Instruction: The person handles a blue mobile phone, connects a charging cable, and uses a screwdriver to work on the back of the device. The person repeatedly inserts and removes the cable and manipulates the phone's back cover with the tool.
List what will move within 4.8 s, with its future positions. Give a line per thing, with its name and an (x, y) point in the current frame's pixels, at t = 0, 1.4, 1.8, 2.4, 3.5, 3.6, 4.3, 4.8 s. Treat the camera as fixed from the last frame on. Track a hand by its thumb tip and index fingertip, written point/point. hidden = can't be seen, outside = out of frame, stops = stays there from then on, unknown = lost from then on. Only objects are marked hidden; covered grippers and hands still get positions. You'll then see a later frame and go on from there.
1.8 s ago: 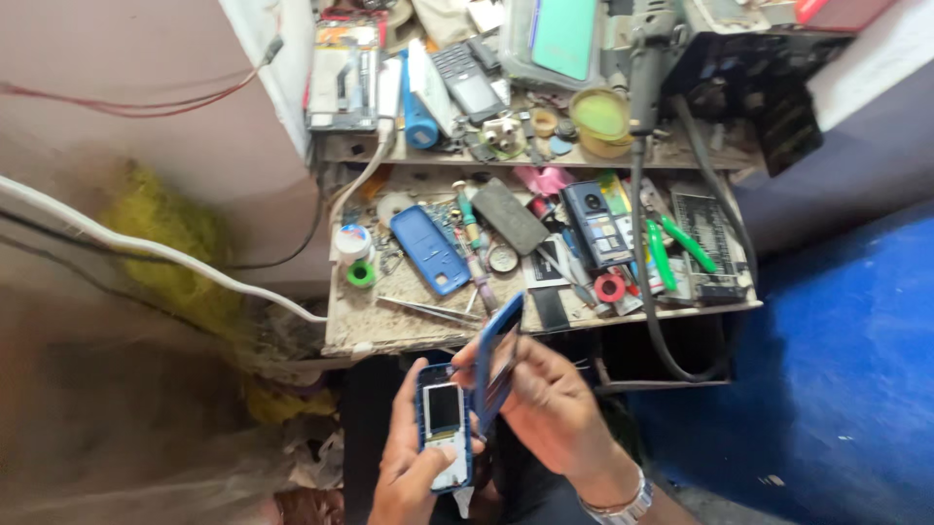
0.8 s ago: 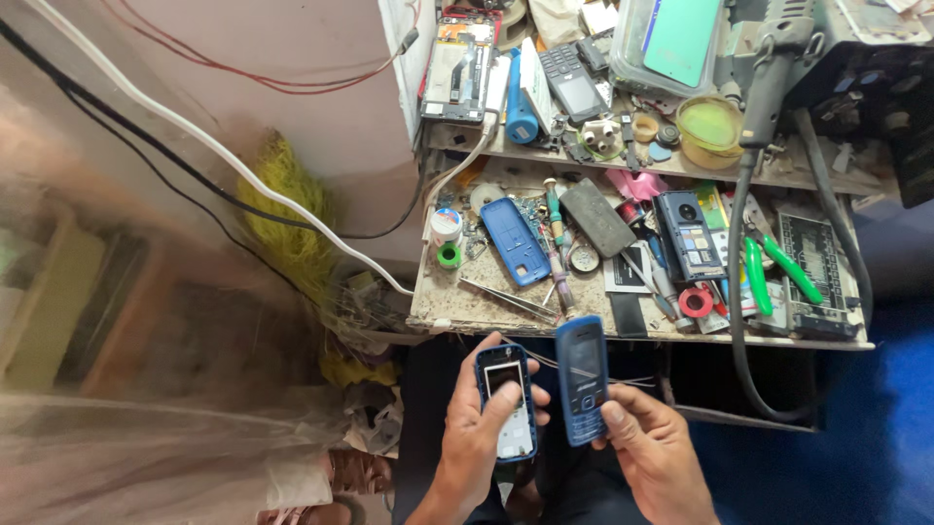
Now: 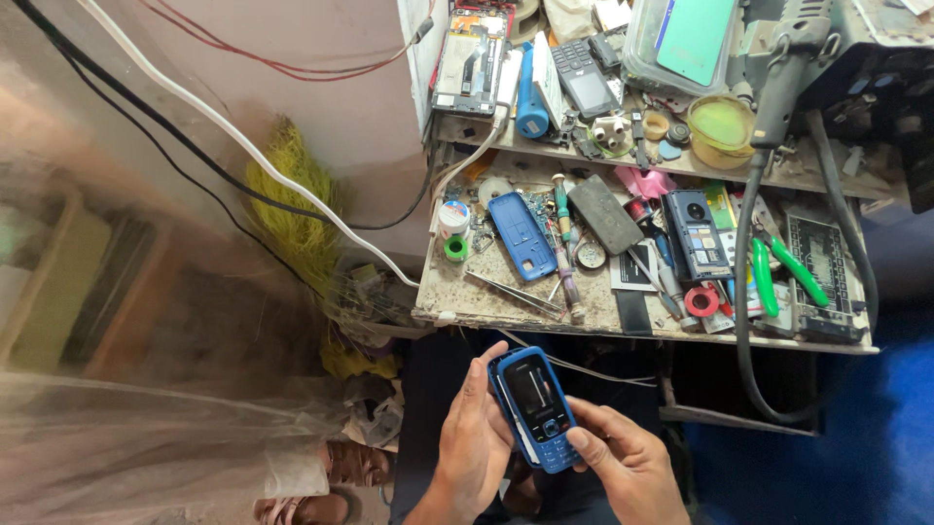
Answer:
blue mobile phone: (525, 410) (520, 418) (522, 427) (545, 429) (506, 381) (490, 377) (517, 373) (498, 364)
blue phone front cover with keypad: (539, 410) (520, 418) (522, 428) (545, 432) hidden hidden hidden hidden
black phone battery: (632, 312) (632, 312) (632, 312) (632, 312) (632, 312) (632, 312) (632, 319) (571, 369)
left hand: (471, 357)/(509, 337) (497, 380)/(503, 361) (502, 394)/(510, 386) (533, 449)/(535, 412) (495, 386)/(519, 369) (476, 382)/(502, 366) (526, 397)/(513, 345) (469, 350)/(523, 361)
right hand: (576, 437)/(569, 406) (568, 432)/(552, 409) (568, 438)/(557, 414) (590, 463)/(568, 406) (544, 429)/(532, 408) (593, 371)/(610, 345) (617, 325)/(645, 308) (596, 356)/(591, 337)

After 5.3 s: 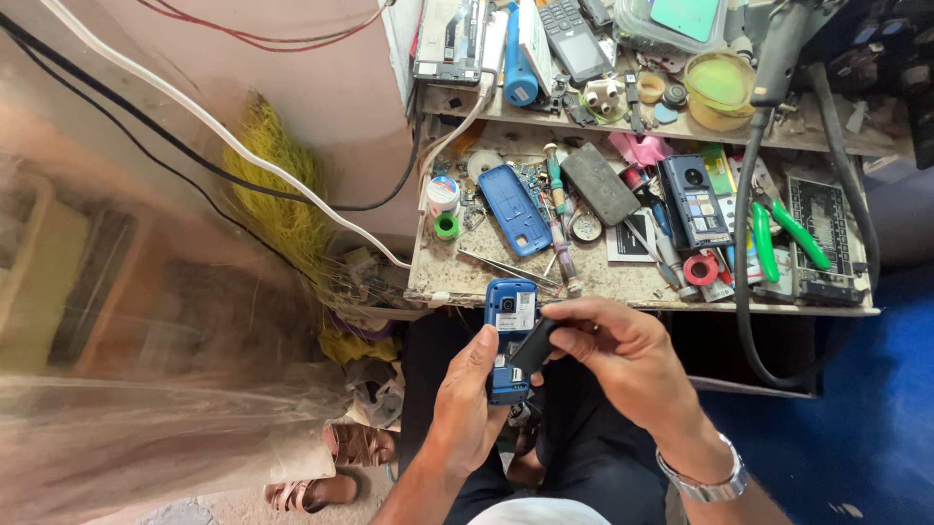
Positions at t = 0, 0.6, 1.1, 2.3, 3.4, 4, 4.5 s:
blue mobile phone: (509, 341) (512, 343) (519, 349) (566, 389) (448, 389) (455, 394) (443, 367)
black phone battery: (534, 347) (517, 366) (523, 374) hidden hidden (470, 403) (455, 368)
white charging cable: hidden hidden hidden (512, 371) (556, 403) (600, 404) (614, 406)
left hand: (482, 329)/(528, 332) (484, 331)/(524, 329) (491, 334)/(532, 332) (560, 413)/(569, 365) (454, 403)/(446, 370) (446, 383)/(454, 340) (402, 357)/(439, 324)
right hand: (557, 341)/(545, 317) (522, 364)/(518, 336) (520, 377)/(531, 340) (593, 406)/(592, 394) (675, 386)/(648, 374) (650, 367)/(655, 349) (625, 395)/(623, 367)

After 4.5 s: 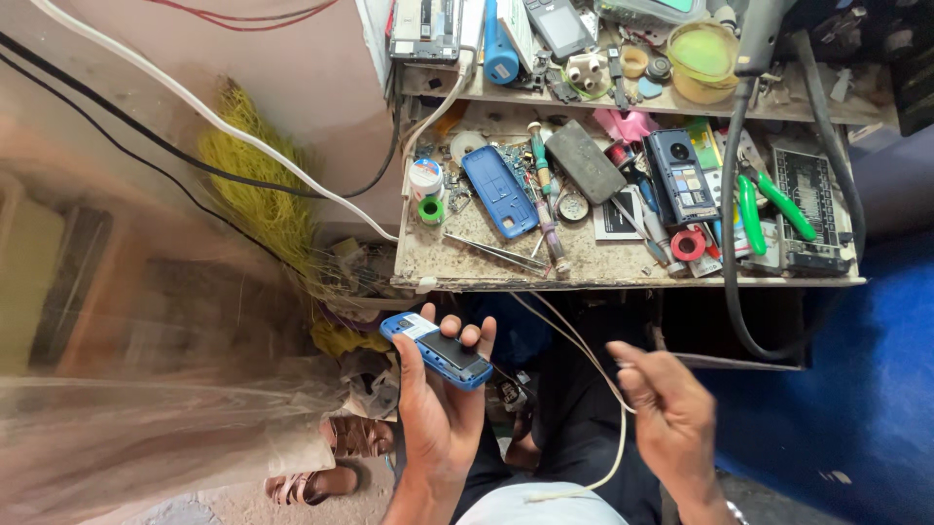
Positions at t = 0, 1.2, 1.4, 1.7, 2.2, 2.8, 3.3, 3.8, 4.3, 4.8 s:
blue mobile phone: (436, 350) (421, 354) (421, 353) (421, 354) (419, 352) (419, 354) (415, 354) (409, 355) (409, 354) (430, 343)
black phone battery: (448, 350) (434, 360) (434, 360) (434, 360) (434, 358) (435, 359) (422, 354) (423, 360) (425, 357) hidden
white charging cable: (607, 379) (502, 467) (502, 464) (503, 466) (501, 462) (501, 458) (496, 461) (494, 463) stops
left hand: (394, 341)/(430, 308) (381, 350)/(407, 298) (380, 346)/(412, 301) (383, 349)/(409, 300) (385, 350)/(406, 297) (389, 348)/(405, 300) (381, 334)/(411, 315) (390, 340)/(398, 308) (389, 343)/(393, 307) (426, 336)/(387, 300)
right hand: (618, 370)/(615, 342) (494, 402)/(492, 388) (495, 403)/(491, 390) (492, 401)/(491, 386) (491, 403)/(492, 383) (489, 399)/(490, 382) (477, 394)/(478, 374) (476, 394)/(480, 375) (480, 394)/(484, 376) (516, 389)/(510, 365)

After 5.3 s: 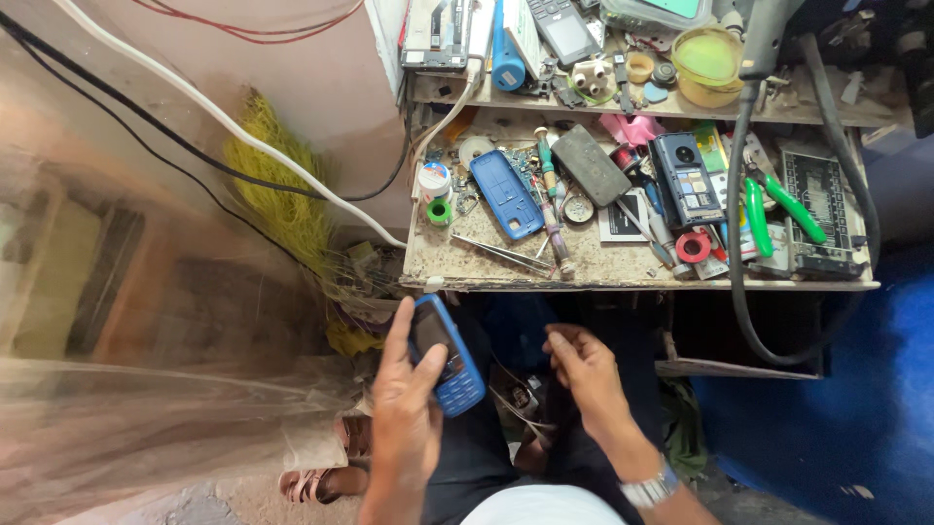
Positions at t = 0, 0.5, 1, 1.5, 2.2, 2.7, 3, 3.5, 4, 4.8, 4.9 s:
blue mobile phone: (445, 356) (384, 406) (415, 397) (463, 380) (371, 354) (359, 356) (372, 378) (405, 432) (461, 357) stops
blue phone front cover with keypad: (445, 356) (384, 406) (415, 397) (463, 380) (371, 354) (359, 356) (372, 378) (405, 432) (461, 357) stops
white charging cable: (522, 420) (472, 275) (435, 172) (479, 334) (515, 337) (510, 334) (511, 360) (500, 378) (525, 393) (511, 429) (510, 428)
left hand: (437, 352)/(407, 301) (392, 391)/(383, 365) (429, 379)/(424, 365) (480, 366)/(480, 353) (375, 328)/(368, 321) (367, 329)/(360, 323) (366, 356)/(374, 350) (397, 404)/(404, 394) (447, 354)/(417, 317) (450, 348)/(431, 311) (450, 348)/(430, 310)
right hand: (555, 342)/(548, 334) (454, 292)/(460, 273) (442, 291)/(443, 295) (469, 298)/(455, 302) (724, 414)/(680, 355) (711, 353)/(695, 337) (695, 353)/(694, 340) (655, 352)/(633, 334) (620, 356)/(623, 338) (511, 398)/(511, 373) (509, 397)/(509, 369)

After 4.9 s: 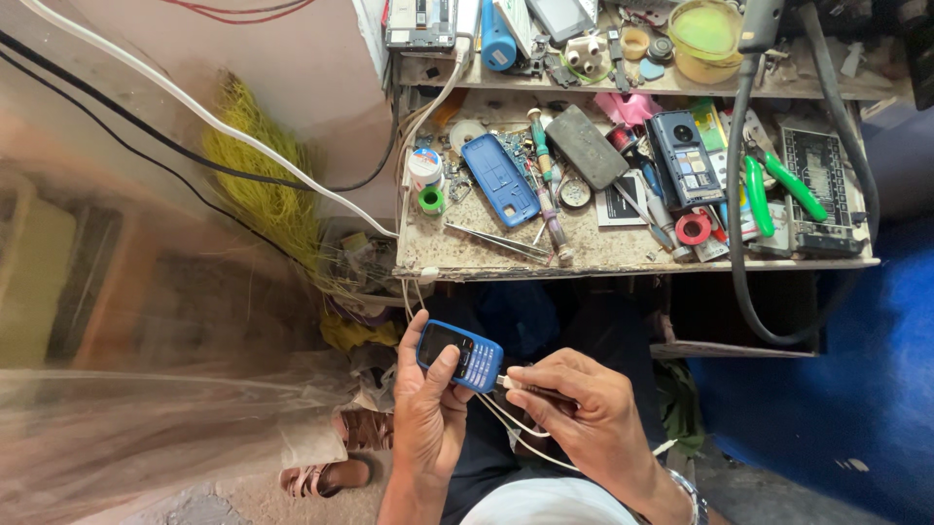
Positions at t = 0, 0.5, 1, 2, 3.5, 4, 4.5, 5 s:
blue mobile phone: (460, 356) (451, 358) (450, 358) (451, 360) (442, 362) (445, 370) (440, 377) (440, 378)
blue phone front cover with keypad: (460, 356) (451, 358) (450, 358) (451, 360) (442, 362) (445, 370) (440, 377) (440, 378)
white charging cable: (514, 432) (510, 430) (511, 431) (518, 433) (519, 433) (516, 425) (465, 373) (466, 372)
left hand: (449, 351)/(427, 312) (449, 356)/(402, 314) (449, 356)/(401, 314) (440, 349)/(432, 323) (439, 353)/(409, 317) (428, 361)/(432, 336) (421, 366)/(425, 340) (421, 368)/(423, 340)
right hand: (512, 399)/(511, 371) (516, 394)/(514, 371) (513, 399)/(511, 377) (512, 402)/(511, 379) (497, 393)/(497, 372) (504, 394)/(507, 377) (488, 403)/(493, 396) (482, 410)/(477, 384)

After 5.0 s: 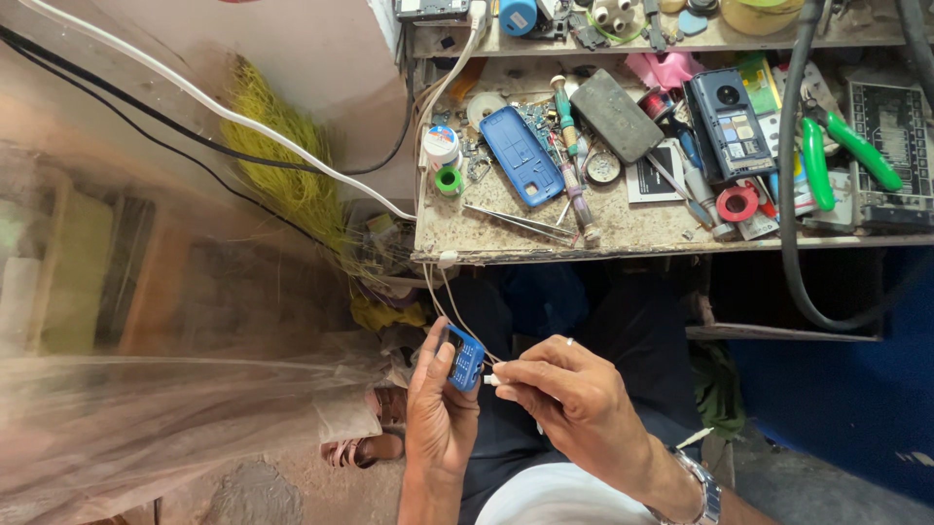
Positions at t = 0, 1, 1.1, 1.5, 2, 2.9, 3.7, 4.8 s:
blue mobile phone: (461, 357) (437, 360) (438, 359) (441, 359) (445, 352) (437, 355) (441, 352) (470, 368)
blue phone front cover with keypad: (461, 357) (437, 360) (438, 359) (441, 359) (445, 352) (437, 355) (441, 352) (470, 368)
white charging cable: (486, 354) (461, 328) (459, 327) (459, 326) (494, 357) (450, 319) (449, 317) (537, 414)
left hand: (442, 348)/(444, 319) (438, 360)/(380, 322) (441, 360)/(379, 320) (443, 358)/(381, 319) (434, 343)/(411, 311) (432, 349)/(391, 312) (442, 350)/(395, 309) (466, 361)/(430, 332)
right hand: (502, 393)/(497, 367) (501, 388)/(519, 382) (502, 385)/(520, 379) (504, 387)/(518, 379) (510, 385)/(514, 365) (496, 387)/(494, 366) (497, 390)/(497, 371) (511, 358)/(508, 354)

